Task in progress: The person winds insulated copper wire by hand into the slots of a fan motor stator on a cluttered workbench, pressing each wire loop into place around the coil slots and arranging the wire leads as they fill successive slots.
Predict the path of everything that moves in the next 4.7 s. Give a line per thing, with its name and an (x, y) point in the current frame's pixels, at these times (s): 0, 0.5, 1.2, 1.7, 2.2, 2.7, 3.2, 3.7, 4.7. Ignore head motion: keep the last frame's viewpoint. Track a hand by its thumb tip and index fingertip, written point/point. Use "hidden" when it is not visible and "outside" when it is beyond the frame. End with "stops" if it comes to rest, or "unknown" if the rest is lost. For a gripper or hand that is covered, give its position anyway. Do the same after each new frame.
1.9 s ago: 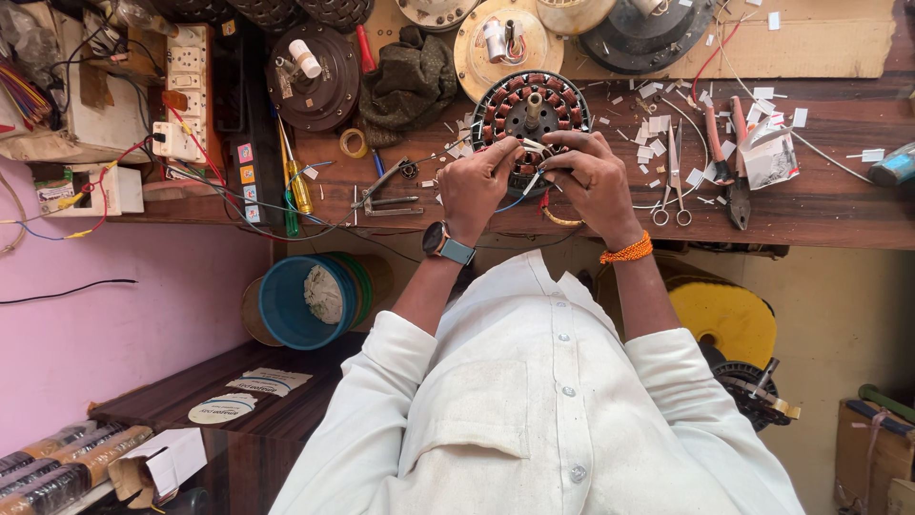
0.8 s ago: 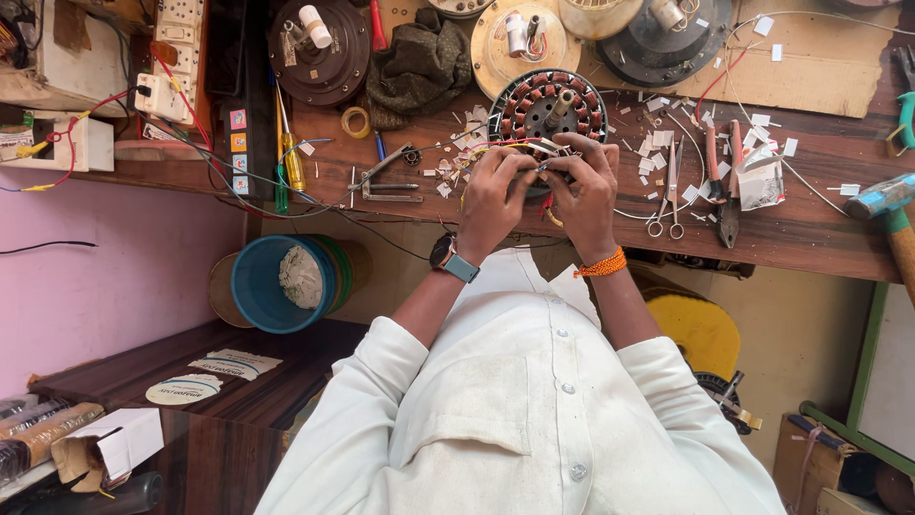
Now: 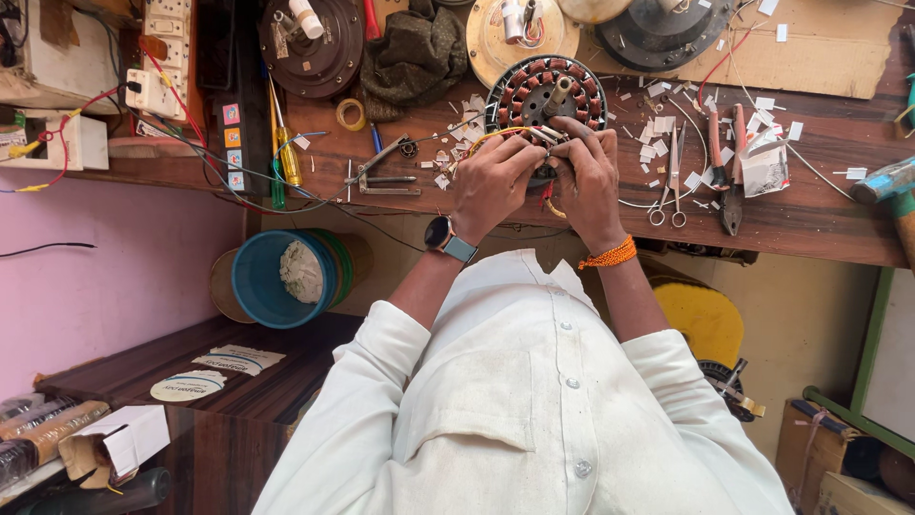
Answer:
steel scissors: (671, 183) (671, 183) (671, 183) (671, 183) (671, 183) (671, 183) (671, 183) (671, 183) (750, 124)
colored lead wires with white sleeves: (523, 134) (527, 127) (527, 125) (525, 136) (523, 143) (521, 145) (518, 156) (500, 159) (534, 157)
left hand: (537, 162)/(543, 152) (546, 161)/(537, 150) (547, 154)/(548, 138) (537, 158)/(540, 144) (530, 175)/(533, 160) (533, 174)/(527, 167) (527, 199)/(526, 185) (507, 203)/(507, 188) (460, 208)/(447, 187)
right hand: (548, 157)/(553, 152) (558, 160)/(561, 154) (552, 157)/(558, 146) (576, 156)/(576, 143) (542, 186)/(550, 167) (540, 176)/(545, 169) (686, 208)/(681, 208) (741, 210)/(728, 208) (765, 113)/(760, 110)

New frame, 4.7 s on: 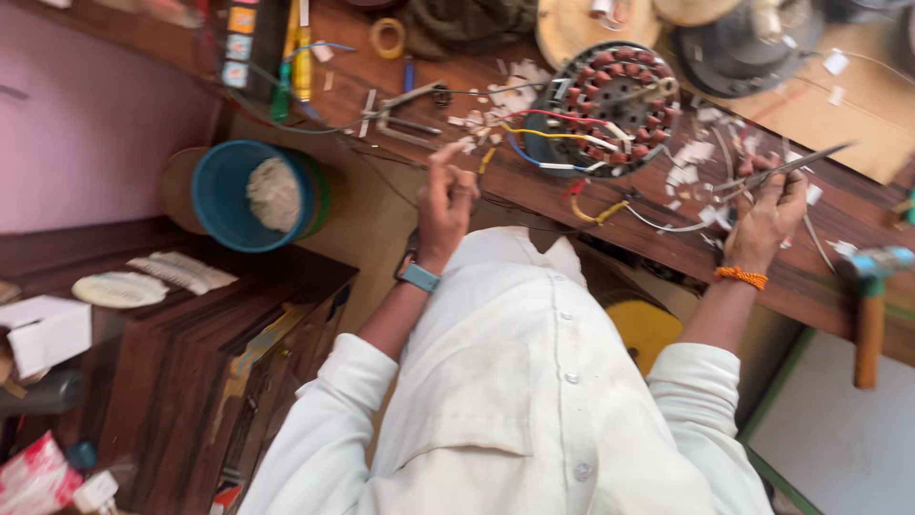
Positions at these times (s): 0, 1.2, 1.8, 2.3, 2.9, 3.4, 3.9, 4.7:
fan motor stator with copper coils: (606, 109) (630, 125) (629, 132) (633, 139) (635, 144) (635, 138) (621, 124) (587, 103)
steel scissors: (779, 172) (653, 224) (639, 226) (642, 227) (644, 229) (650, 241) (746, 273) (716, 199)
colored lead wires with white sleeves: (560, 140) (610, 184) (605, 187) (609, 188) (613, 185) (609, 179) (592, 161) (545, 123)
left hand: (470, 171)/(462, 144) (606, 178)/(609, 166) (597, 185)/(602, 173) (597, 187)/(605, 173) (601, 187)/(613, 172) (604, 168)/(614, 146) (569, 195)/(587, 162) (535, 155)/(533, 137)
right hand: (781, 162)/(776, 158) (657, 260)/(670, 265) (635, 265)/(640, 263) (634, 254)/(646, 250) (646, 250)/(654, 245) (649, 249)/(654, 242) (759, 252)/(754, 242) (740, 154)/(738, 140)

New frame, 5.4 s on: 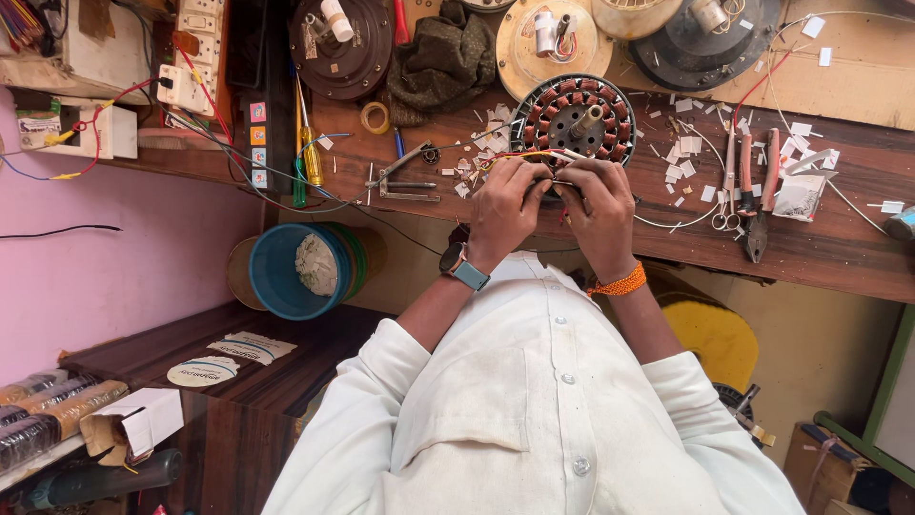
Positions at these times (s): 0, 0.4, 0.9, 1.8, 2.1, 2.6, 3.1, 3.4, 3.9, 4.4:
colored lead wires with white sleeves: (540, 157) (540, 157) (534, 164) (538, 166) (539, 165) (515, 162) (516, 166) (519, 170) (523, 171) (530, 173)
left hand: (546, 182)/(543, 175) (542, 189)/(539, 169) (535, 195)/(532, 181) (533, 187)/(541, 185) (537, 189)/(539, 182) (515, 182)/(510, 176) (517, 196)/(511, 165) (512, 199)/(512, 192) (520, 192)/(522, 179) (518, 204)/(515, 198)
right hand: (558, 186)/(563, 175) (557, 179)/(562, 173) (556, 182)/(560, 172) (556, 184)/(559, 176) (554, 186)/(557, 178) (575, 210)/(585, 206) (788, 272)/(770, 273) (771, 246)/(745, 254) (773, 242)/(753, 245) (748, 241)/(727, 249)

